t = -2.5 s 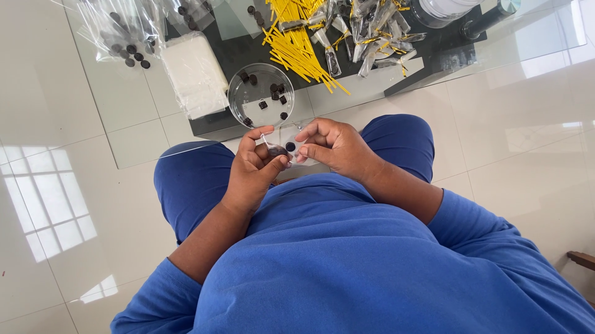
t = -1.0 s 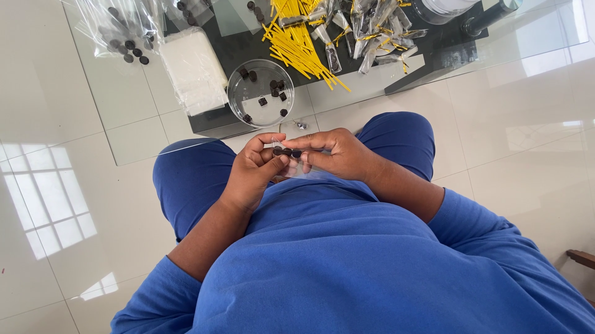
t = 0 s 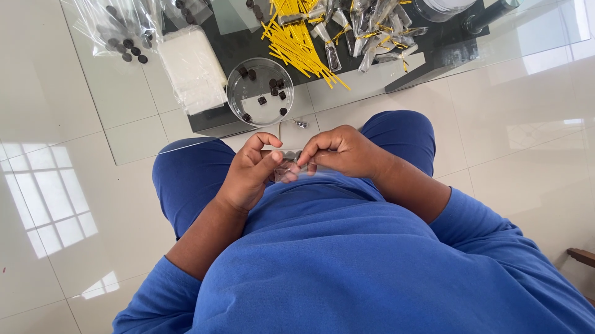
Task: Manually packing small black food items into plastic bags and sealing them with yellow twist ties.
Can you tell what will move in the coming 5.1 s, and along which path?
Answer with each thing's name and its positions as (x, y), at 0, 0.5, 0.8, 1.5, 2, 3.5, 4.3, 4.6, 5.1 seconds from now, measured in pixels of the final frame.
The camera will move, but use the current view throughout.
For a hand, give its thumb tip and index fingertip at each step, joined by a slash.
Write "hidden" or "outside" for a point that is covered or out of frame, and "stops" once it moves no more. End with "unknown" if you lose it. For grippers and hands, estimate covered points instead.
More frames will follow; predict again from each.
clear plastic bag with black pieces: (290, 161) (294, 157) (294, 157) (297, 154) (293, 153) (285, 164) (262, 160) (264, 159) (254, 154)
left hand: (281, 153)/(280, 146) (288, 157)/(284, 146) (288, 161)/(284, 150) (284, 161)/(285, 150) (283, 157)/(284, 145) (281, 167)/(284, 168) (259, 160)/(262, 161) (259, 160)/(262, 161) (250, 154)/(252, 155)
right hand: (310, 159)/(298, 161) (305, 161)/(295, 144) (303, 160)/(294, 153) (302, 158)/(292, 145) (305, 152)/(298, 146) (291, 142)/(290, 131) (302, 47)/(305, 46) (307, 39)/(306, 41) (304, 48)/(302, 52)

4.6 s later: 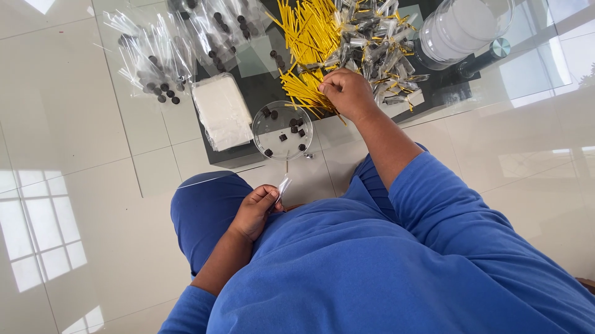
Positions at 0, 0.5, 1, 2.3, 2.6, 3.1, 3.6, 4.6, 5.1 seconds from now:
clear plastic bag with black pieces: (281, 191) (272, 186) (289, 173) (300, 183) (304, 184) (300, 193) (302, 172) (302, 164) (353, 76)
yellow twist tie: (319, 87) (322, 94) (277, 182) (293, 191) (298, 191) (293, 186) (298, 181) (310, 169) hidden
left hand: (277, 192)/(279, 193) (268, 186)/(270, 188) (283, 179)/(288, 177) (292, 189)/(287, 170) (292, 185)/(293, 181) (300, 190)/(296, 173) (292, 183)/(300, 166) (302, 182)/(318, 183) (257, 185)/(259, 163)
right hand: (324, 84)/(323, 86) (325, 93)/(322, 96) (288, 181)/(294, 194) (293, 198)/(289, 186) (297, 197)/(301, 189) (294, 185)/(300, 184) (295, 181)/(299, 180) (306, 169)/(308, 169) (356, 72)/(358, 78)

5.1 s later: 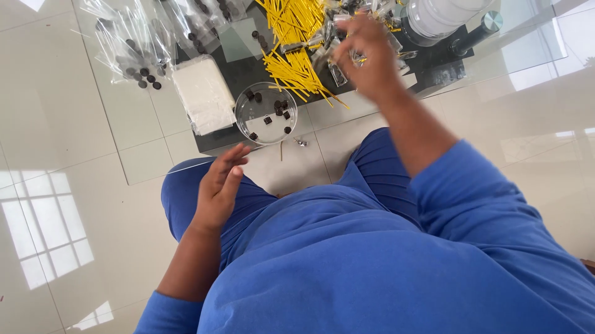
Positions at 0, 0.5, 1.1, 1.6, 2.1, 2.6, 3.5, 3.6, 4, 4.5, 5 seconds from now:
clear plastic bag with black pieces: hidden hidden (235, 7) outside (257, 130) (267, 160) (266, 187) stops
left hand: (238, 169)/(240, 147) (235, 191)/(231, 179) (229, 186)/(227, 181) (230, 184)/(229, 179) (261, 176)/(264, 164) (276, 168)/(273, 165) (271, 188)/(273, 189) (275, 189)/(276, 190) (274, 189)/(281, 194) (271, 191)/(276, 195) (270, 192)/(276, 188)
right hand: (336, 50)/(339, 56) outside (241, 20)/(248, 27) (257, 13)/(261, 14) (289, 155)/(294, 154) (282, 173)/(274, 155) (284, 197)/(277, 168) (285, 193)/(281, 181) (285, 194)/(277, 191) (289, 192)/(276, 189) (285, 196)/(287, 192)

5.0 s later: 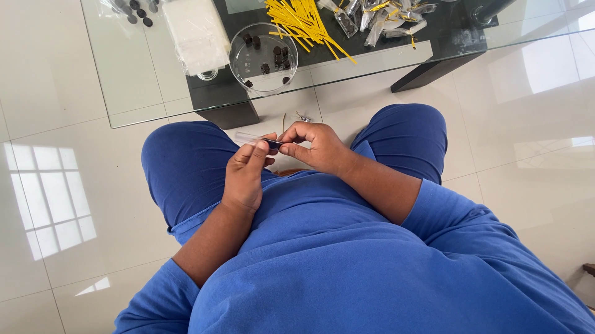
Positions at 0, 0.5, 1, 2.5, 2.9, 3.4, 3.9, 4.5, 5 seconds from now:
clear plastic bag with black pieces: (261, 142) (249, 147) (256, 150) (266, 159) (266, 165) (274, 158) (264, 166) (291, 167) (285, 164)
yellow twist tie: hidden hidden hidden (262, 163) (262, 165) (264, 156) (257, 162) (271, 171) (278, 162)
left hand: (264, 143)/(272, 141) (246, 139)/(260, 137) (258, 145)/(272, 151) (270, 148)/(272, 155) (269, 152)/(270, 159) (278, 169)/(275, 147) (260, 160)/(270, 156) (279, 174)/(280, 170) (279, 170)/(269, 145)
right hand: (280, 148)/(283, 145) (297, 112)/(300, 112) (323, 36)/(323, 27) (271, 156)/(281, 159) (269, 162)/(281, 165) (274, 151)/(288, 158) (273, 166)/(277, 165) (279, 179)/(262, 157) (275, 166)/(276, 166)

